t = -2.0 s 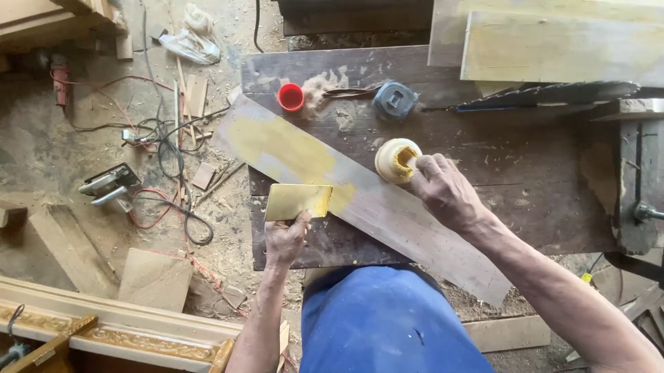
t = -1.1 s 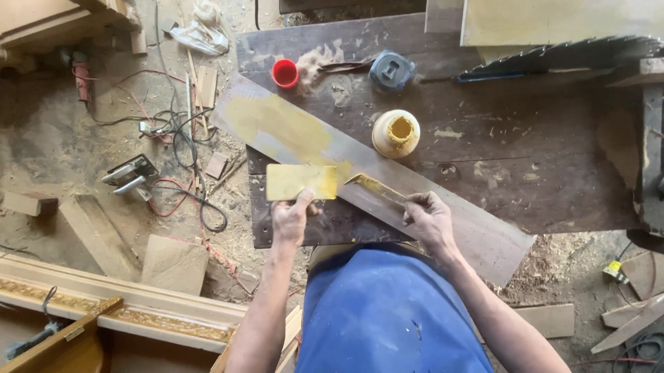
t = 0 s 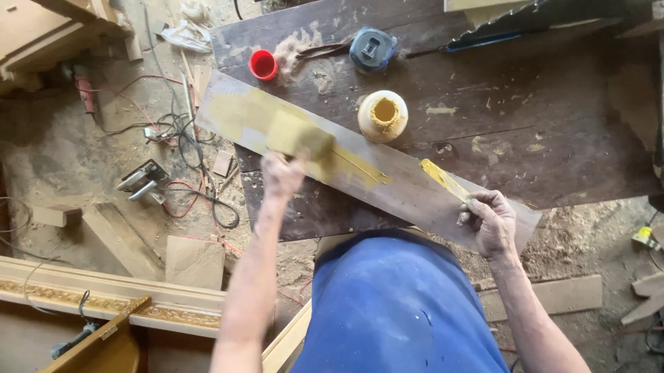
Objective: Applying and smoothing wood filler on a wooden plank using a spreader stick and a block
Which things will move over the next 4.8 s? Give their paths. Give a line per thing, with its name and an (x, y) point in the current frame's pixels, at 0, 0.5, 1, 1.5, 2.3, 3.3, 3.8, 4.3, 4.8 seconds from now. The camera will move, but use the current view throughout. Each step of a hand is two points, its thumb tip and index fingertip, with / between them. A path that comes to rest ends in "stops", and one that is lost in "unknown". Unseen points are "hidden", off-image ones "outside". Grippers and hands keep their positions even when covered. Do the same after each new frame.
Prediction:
yellow rectangular spreader block: (298, 138) (292, 128) (295, 168) (332, 153) (325, 159) (313, 179) (279, 167) (305, 155) (313, 152)
thin filler-coated stick: (447, 182) (442, 185) (441, 185) (445, 187) (491, 190) (487, 197) (486, 199) (492, 201) (488, 208)
left hand: (315, 152)/(313, 166) (274, 130)/(288, 126) (300, 173)/(295, 187) (333, 161)/(328, 166) (330, 169)/(329, 172) (311, 193)/(305, 192) (297, 182)/(277, 177) (315, 164)/(308, 170) (330, 163)/(325, 168)
right hand: (470, 200)/(473, 196) (468, 203)/(471, 199) (466, 203)/(469, 199) (469, 205)/(472, 200) (513, 215)/(516, 213) (510, 227)/(513, 222) (508, 225)/(511, 221) (514, 229)/(516, 224) (506, 234)/(510, 233)

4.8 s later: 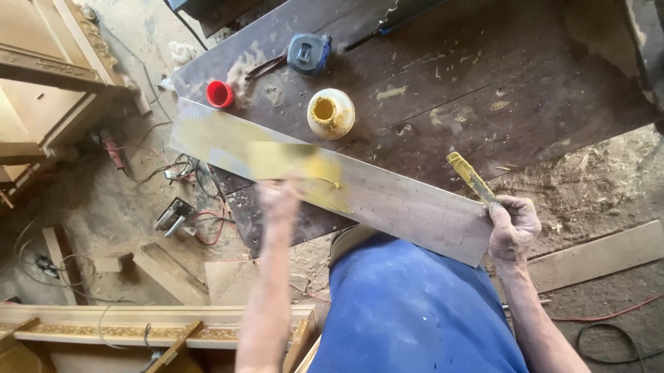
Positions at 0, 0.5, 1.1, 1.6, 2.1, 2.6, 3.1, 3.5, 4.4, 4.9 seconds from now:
yellow rectangular spreader block: (281, 161) (349, 198) (270, 148) (285, 167) (260, 174) (226, 160) (204, 192) (223, 196) (222, 223) (285, 212)
thin filler-coated stick: (472, 178) (475, 178) (473, 177) (472, 176) (474, 174) (342, 116) hidden hidden (350, 125) (393, 187)
left hand: (300, 168)/(298, 174) (339, 201)/(339, 202) (287, 161)/(289, 182) (305, 179)/(302, 177) (234, 198)/(259, 184) (246, 177)/(235, 182) (216, 195)/(232, 203) (236, 197)/(241, 198) (235, 227)/(250, 242) (295, 212)/(303, 232)
right hand: (495, 201)/(499, 199) (495, 198)/(499, 197) (495, 199)/(499, 198) (495, 199)/(499, 198) (495, 199)/(498, 196) (379, 148)/(369, 133) (337, 136)/(339, 115) (341, 111)/(338, 110) (384, 142)/(373, 136) (424, 197)/(420, 194)

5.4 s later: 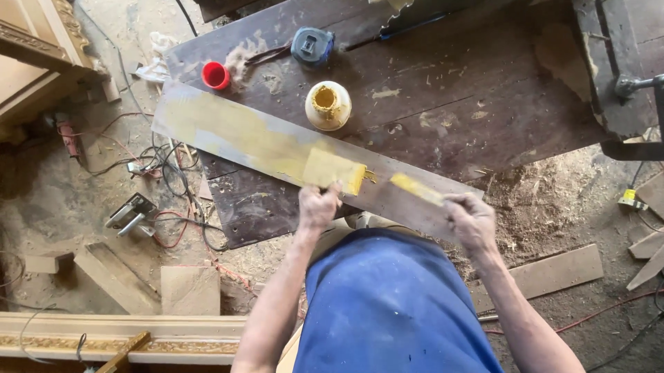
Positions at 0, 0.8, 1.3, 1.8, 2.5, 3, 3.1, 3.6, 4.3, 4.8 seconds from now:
yellow rectangular spreader block: (334, 171) (336, 181) (365, 178) (315, 202) (239, 175) (290, 155) (247, 133) (271, 146) (344, 201) (288, 152)
thin filler-coated stick: (419, 190) (460, 172) (458, 171) (441, 187) stops
left hand: (339, 181)/(336, 187) (334, 191)/(323, 190) (357, 187)/(356, 190) (322, 208)/(320, 222) (238, 192)/(240, 191) (288, 178)/(289, 182) (258, 158)/(259, 165) (280, 161)/(276, 176) (335, 204)/(328, 212) (293, 163)/(288, 169)
right hand: (447, 203)/(444, 198) (478, 194)/(482, 190) (477, 194)/(479, 190) (458, 208)/(460, 204) stops

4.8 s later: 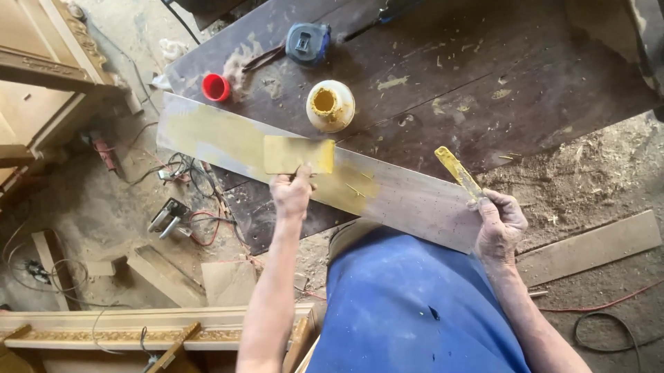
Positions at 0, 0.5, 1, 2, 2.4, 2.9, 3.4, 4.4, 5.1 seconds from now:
yellow rectangular spreader block: (298, 154) (269, 144) (252, 142) (264, 140) (273, 152) (241, 141) (272, 175) (275, 198) (270, 191)
thin filler-coated stick: (460, 173) (458, 171) (458, 175) (394, 135) (352, 118) (333, 103) (335, 100) (339, 102) (398, 146)
left hand: (304, 166)/(300, 171) (275, 165)/(275, 166) (266, 153)/(267, 171) (264, 142)/(259, 173) (273, 159)/(278, 164) (248, 155)/(244, 177) (278, 186)/(277, 184) (281, 209)/(283, 212) (279, 199)/(287, 214)
right hand: (483, 196)/(487, 191) (483, 194)/(487, 190) (482, 195)/(485, 190) (427, 160)/(427, 149) (388, 132)/(376, 122) (352, 116)/(341, 108) (350, 118)/(347, 116) (364, 117)/(358, 119) (442, 159)/(436, 162)

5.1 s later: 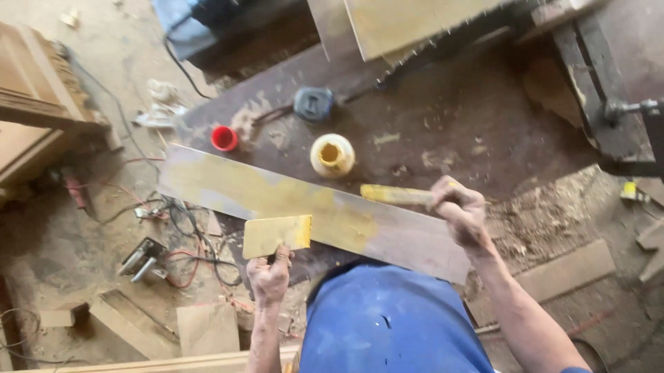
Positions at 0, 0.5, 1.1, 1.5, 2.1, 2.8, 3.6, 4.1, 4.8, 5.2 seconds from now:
yellow rectangular spreader block: (277, 235) (318, 239) (344, 261) (388, 229) (348, 211) (398, 266) (328, 263) (409, 263) (411, 242) (361, 219)
thin filler-coated stick: (398, 195) (428, 235) (436, 250) (494, 224) (462, 218) (467, 221) (475, 214) (475, 211) (466, 212) (465, 213)
long wooden plank with yellow filler: (315, 212) (315, 212) (315, 212) (312, 205) (310, 207) (311, 208) (312, 204) (308, 207) (302, 203) (300, 203)
left hand: (286, 243)/(293, 257) (327, 250)/(329, 268) (351, 271)/(352, 283) (389, 241)/(385, 247) (360, 223)/(358, 240) (404, 276)/(394, 262) (342, 265)/(348, 281) (408, 278)/(404, 268) (403, 251)/(402, 236) (357, 234)/(358, 214)
right hand: (438, 207)/(433, 210) (453, 243)/(464, 242) (472, 268)/(468, 264) (472, 242)/(478, 245) (450, 242)/(461, 247) (455, 241)/(469, 247) (458, 240)/(475, 248) (457, 238)/(472, 246) (449, 239)/(466, 247) (450, 240)/(466, 248)

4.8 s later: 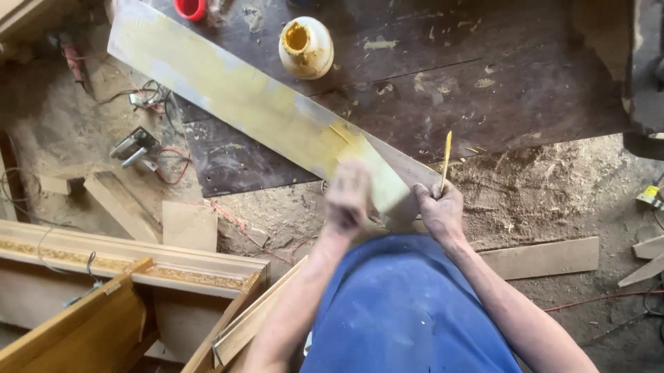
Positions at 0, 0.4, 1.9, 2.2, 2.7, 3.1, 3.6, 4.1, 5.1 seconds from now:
yellow rectangular spreader block: (373, 176) (327, 139) (371, 198) (335, 179) (338, 178) (259, 143) (242, 140) (353, 181) (371, 172)
left hand: (363, 184)/(366, 168) (320, 156)/(324, 133) (359, 214)/(361, 191) (324, 192)/(327, 173) (326, 190)/(330, 173) (269, 162)/(276, 161) (256, 156)/(255, 159) (343, 194)/(339, 194) (367, 187)/(360, 197)

